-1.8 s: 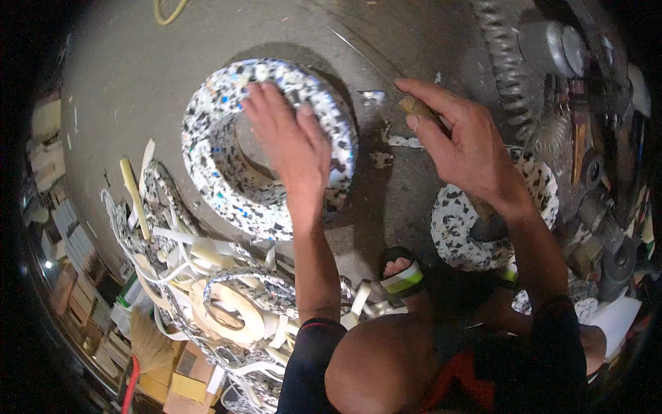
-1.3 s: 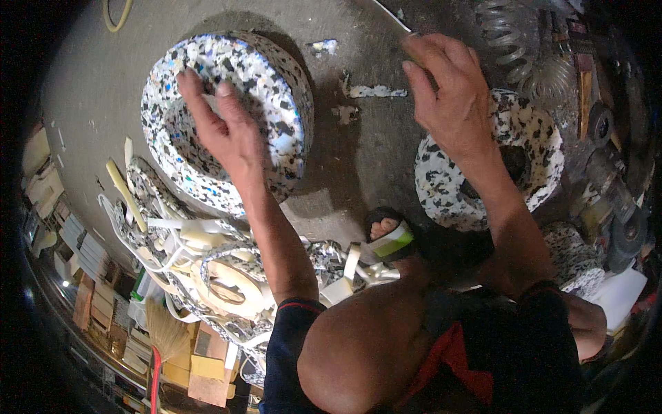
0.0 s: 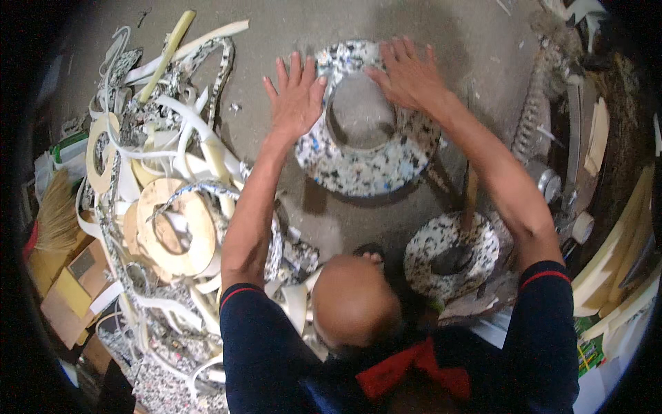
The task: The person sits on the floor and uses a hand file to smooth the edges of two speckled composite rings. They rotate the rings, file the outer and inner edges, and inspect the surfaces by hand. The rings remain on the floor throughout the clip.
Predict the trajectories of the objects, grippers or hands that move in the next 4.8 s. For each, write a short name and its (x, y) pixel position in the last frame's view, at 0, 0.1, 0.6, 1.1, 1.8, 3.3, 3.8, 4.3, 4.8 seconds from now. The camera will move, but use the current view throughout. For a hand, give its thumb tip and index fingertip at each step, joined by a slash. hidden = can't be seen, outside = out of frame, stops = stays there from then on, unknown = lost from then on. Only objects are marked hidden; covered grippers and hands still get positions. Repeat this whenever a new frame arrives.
thick speckled foam ring with wooden backing: (364, 116) (363, 121) (368, 125) (365, 117) (363, 130) (353, 195) (340, 204) (382, 221) (338, 212)
long blade tool with wooden handle: (473, 160) (473, 160) (473, 160) (473, 160) (473, 160) (473, 160) (473, 145) (488, 193) (419, 233)
left hand: (323, 83)/(304, 58) (339, 59)/(320, 35) (324, 68)/(299, 49) (344, 123)/(311, 99) (313, 126)/(286, 117) (294, 166)/(328, 151) (280, 179)/(312, 169) (391, 260)/(338, 217) (314, 231)/(295, 190)
right hand: (369, 70)/(385, 32) (353, 50)/(367, 16) (361, 46)/(377, 16) (375, 130)/(402, 98) (363, 143)/(369, 110) (407, 164)/(404, 154) (464, 177)/(478, 171) (464, 221)/(472, 210) (401, 254)/(410, 230)

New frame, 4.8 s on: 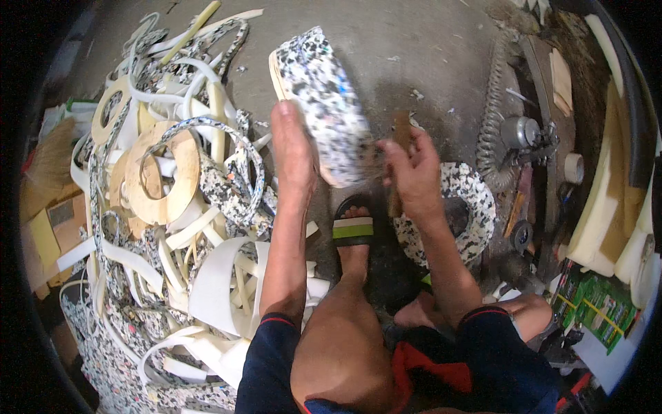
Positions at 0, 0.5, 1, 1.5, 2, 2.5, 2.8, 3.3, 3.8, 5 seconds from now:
thick speckled foam ring with wooden backing: (324, 106) (305, 102) (342, 107) (346, 95) (349, 94) (326, 84) (285, 79) (267, 89) stops
long blade tool with wooden handle: (400, 112) (380, 99) (450, 108) (451, 61) (433, 60) (477, 98) (355, 86) (326, 88) (323, 83) (299, 72)
left hand: (300, 103)/(287, 96) (338, 136)/(256, 111) (322, 126)/(274, 70) (318, 92)/(283, 48) (299, 101)/(343, 106) (275, 76)/(315, 52) (230, 87)/(267, 52) (213, 97)/(239, 63) (209, 103)/(233, 73) (195, 108)/(224, 70)
right hand: (387, 141)/(394, 130) (368, 141)/(368, 135) (441, 140)/(448, 122) (445, 80)/(453, 75) (426, 80)/(433, 77) (471, 128)/(477, 94) (431, 182)/(414, 141) (406, 164)/(378, 119) (402, 159)/(373, 112) (375, 135)/(343, 89)

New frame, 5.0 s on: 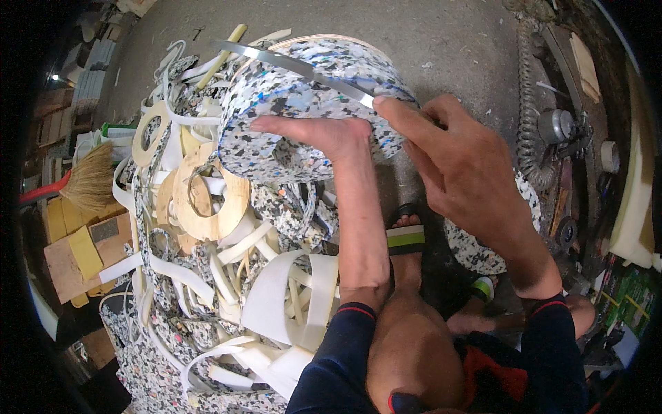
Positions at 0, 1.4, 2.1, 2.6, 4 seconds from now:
thick speckled foam ring with wooden backing: (313, 108) hidden (318, 111) (323, 111) (333, 110)
long blade tool with wooden handle: (346, 91) (377, 115) (361, 101) (378, 112) (374, 110)
right hand: (424, 145)/(391, 105) (448, 179)/(425, 138) (429, 163)/(402, 121) (447, 183)/(421, 142) (439, 175)/(417, 136)

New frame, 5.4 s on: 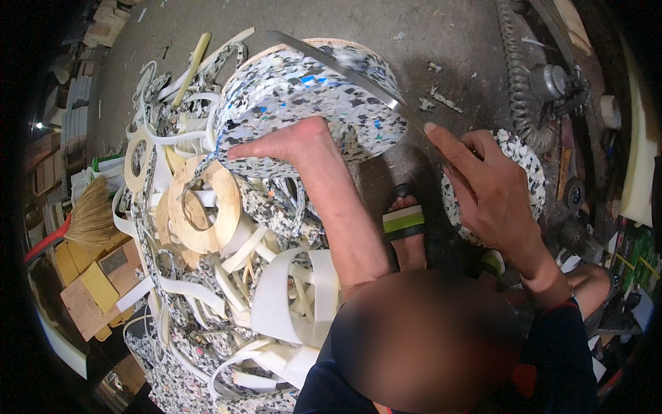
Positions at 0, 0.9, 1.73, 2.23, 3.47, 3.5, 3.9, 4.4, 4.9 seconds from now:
thick speckled foam ring with wooden backing: (310, 107) (326, 105) (321, 107) (320, 106) (314, 108) stops
long blade tool with wooden handle: (388, 99) (376, 82) (372, 93) (378, 97) (343, 84) (344, 85) (356, 94) (364, 96) (359, 96)
left hand: (221, 156)/(243, 109) (299, 77)/(317, 52) (284, 88)/(302, 61) (277, 92)/(291, 64) (261, 98)/(280, 68) (261, 99)/(280, 67) (262, 100)/(281, 71) (257, 102)/(276, 73) (253, 105)/(273, 78)
right hand: (455, 171)/(432, 129) (438, 148)/(420, 108) (423, 148)/(405, 111) (427, 152)/(409, 116) (402, 138)/(382, 105) (400, 136)/(380, 104) (408, 146)/(391, 112) stops

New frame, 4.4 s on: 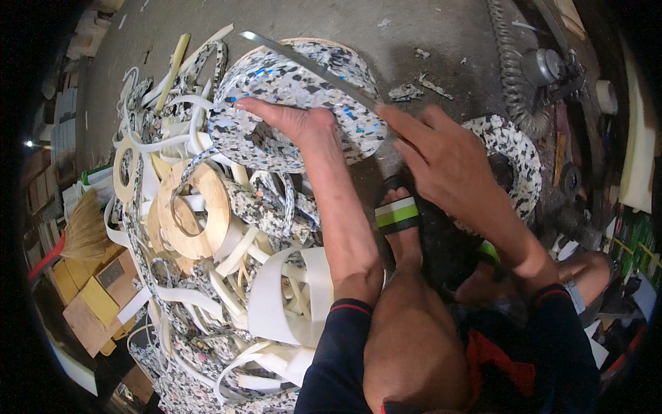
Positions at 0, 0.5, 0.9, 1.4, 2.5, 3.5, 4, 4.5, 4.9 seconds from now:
thick speckled foam ring with wooden backing: (296, 106) (296, 106) (291, 108) (323, 102) (312, 89) (311, 89) (306, 90) (313, 95) (303, 91)
long blade tool with wooden handle: (346, 88) (341, 89) (381, 100) (393, 69) (371, 78) (339, 77) (345, 79) (402, 88) (386, 78)
left hand: (233, 104)/(255, 70) (230, 107)/(252, 75) (216, 118)/(236, 82) (246, 87)/(269, 61) (293, 70)/(309, 46) (280, 74)/(299, 47) (260, 80)/(279, 50) (224, 105)/(245, 71) (259, 86)/(285, 54)
right hand: (402, 142)/(380, 109) (397, 143)/(377, 108) (429, 155)/(414, 121) (415, 107)/(408, 85) (437, 142)/(418, 105) (404, 133)/(382, 99) (403, 137)/(386, 102) (414, 114)/(407, 89) (393, 104)/(386, 75)

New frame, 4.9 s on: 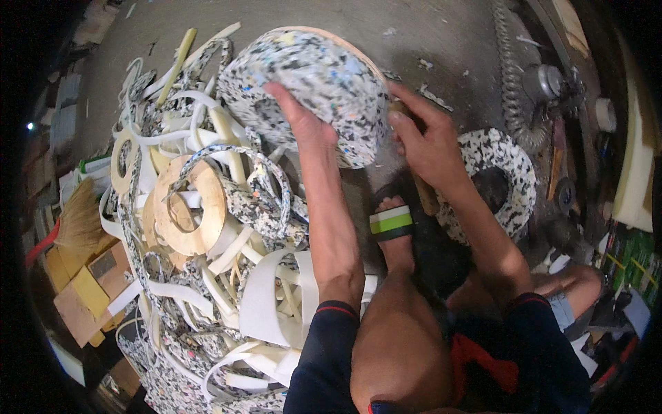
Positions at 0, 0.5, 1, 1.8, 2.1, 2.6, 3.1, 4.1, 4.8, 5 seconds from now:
thick speckled foam ring with wooden backing: (306, 95) (320, 93) (280, 113) (272, 117) (277, 116) (276, 116) (273, 117) (277, 120) (270, 118) (272, 120)
long blade tool with wooden handle: (389, 88) (412, 99) (409, 74) (350, 74) (332, 64) (316, 57) (312, 62) (328, 73) (331, 82) (342, 89)
left hand: (263, 88)/(290, 57) (246, 104)/(272, 61) (244, 72)/(271, 44) (261, 69)/(281, 49) (263, 70)/(283, 47) (259, 78)/(282, 48) (247, 86)/(273, 49) (234, 92)/(255, 60) (220, 97)/(239, 67) (224, 100)/(241, 69)
right hand: (394, 114)/(390, 85) (423, 130)/(418, 95) (440, 131)/(429, 90) (432, 141)/(403, 98) (416, 127)/(386, 82) (404, 116)/(370, 73) (402, 123)/(370, 82) (412, 134)/(381, 92) (419, 153)/(390, 110) (419, 154)/(392, 111)

